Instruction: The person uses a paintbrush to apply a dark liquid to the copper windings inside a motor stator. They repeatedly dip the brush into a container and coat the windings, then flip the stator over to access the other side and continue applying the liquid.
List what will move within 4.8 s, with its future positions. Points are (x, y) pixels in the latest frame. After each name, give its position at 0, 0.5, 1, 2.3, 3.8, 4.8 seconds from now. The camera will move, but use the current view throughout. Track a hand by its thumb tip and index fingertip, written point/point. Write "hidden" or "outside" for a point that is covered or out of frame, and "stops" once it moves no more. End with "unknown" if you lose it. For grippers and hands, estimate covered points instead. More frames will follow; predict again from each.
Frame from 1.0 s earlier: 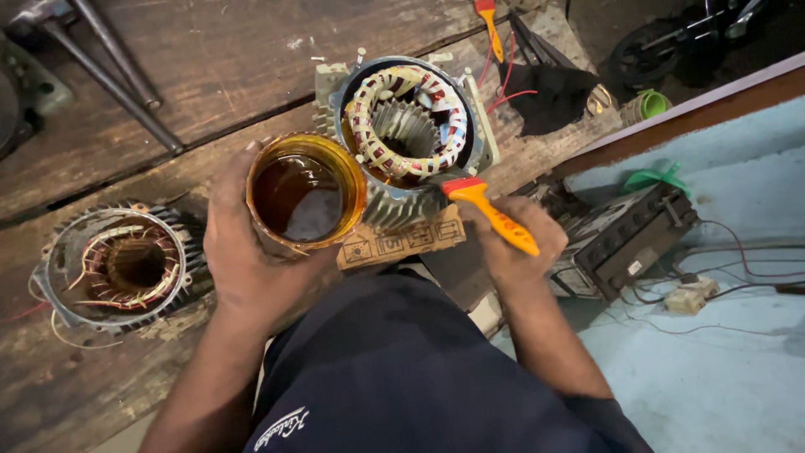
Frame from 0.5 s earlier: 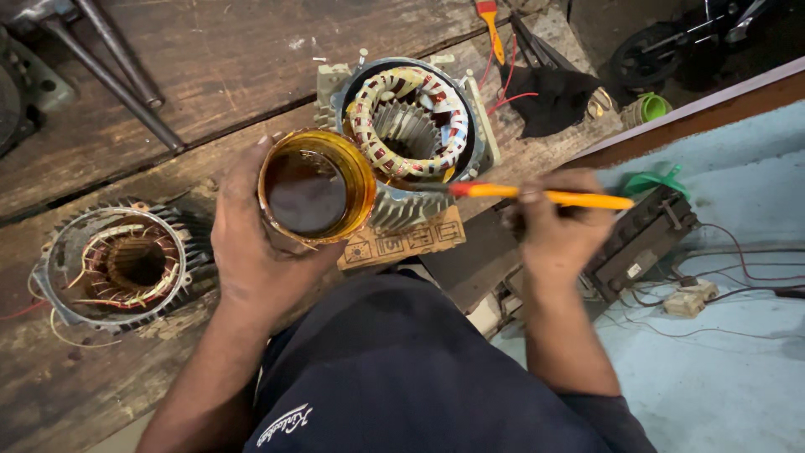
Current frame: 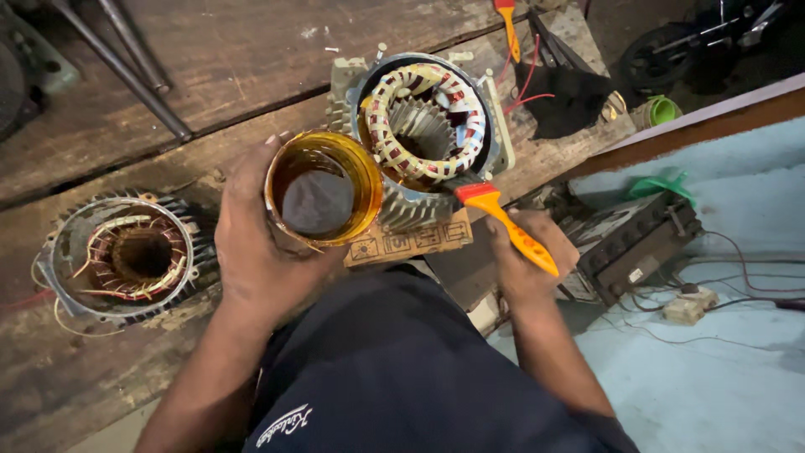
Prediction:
amber varnish jar: (322, 190) (333, 186) (333, 180) (419, 180) (447, 160) (414, 81)
orange and red paintbrush with grey bristles: (497, 216) (493, 223) (528, 186) (634, 49) (572, 104) (561, 194)
left hand: (344, 232)/(271, 141) (346, 233)/(284, 135) (346, 229)/(284, 130) (439, 213)/(373, 138) (439, 208)/(418, 123) (418, 129)/(376, 16)
right hand: (492, 221)/(511, 223) (482, 231)/(505, 224) (522, 190)/(545, 187) (709, 29)/(681, 29) (619, 92)/(605, 78) (580, 206)/(599, 196)

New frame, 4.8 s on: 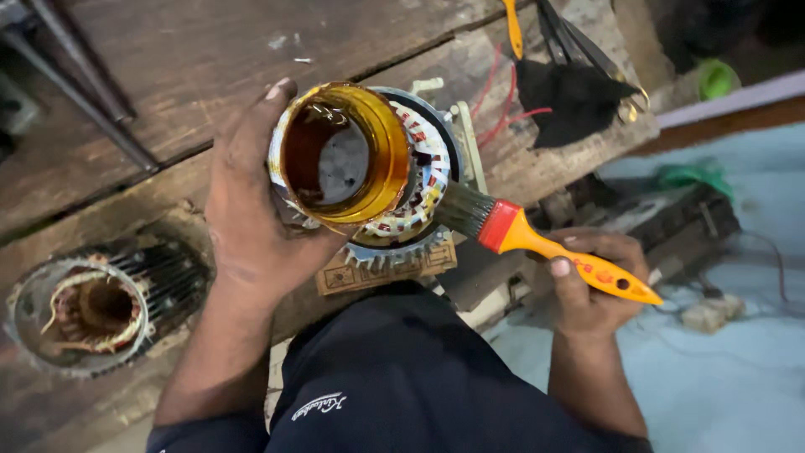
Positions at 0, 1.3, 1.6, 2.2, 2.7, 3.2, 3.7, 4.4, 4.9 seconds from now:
amber varnish jar: (340, 156) (297, 184) (303, 221) (321, 247) (332, 242) (328, 248) (316, 252) (324, 239) (321, 230)
orange and red paintbrush with grey bristles: (538, 243) (550, 188) (532, 174) (540, 130) (560, 179) (485, 146) (541, 152) (533, 184) (511, 123)
left hand: (359, 194)/(273, 104) (344, 220)/(254, 146) (357, 250)/(244, 186) (380, 268)/(274, 224) (382, 265)/(292, 218) (382, 271)/(286, 226) (371, 271)/(269, 228) (379, 263)/(279, 212) (376, 257)/(275, 203)
right hand: (557, 260)/(582, 247) (561, 184)/(572, 175) (550, 173)/(557, 160) (556, 122)/(556, 103) (548, 188)/(563, 190) (475, 152)/(490, 127) (528, 152)/(535, 145) (527, 189)/(543, 170) (529, 97)/(532, 93)

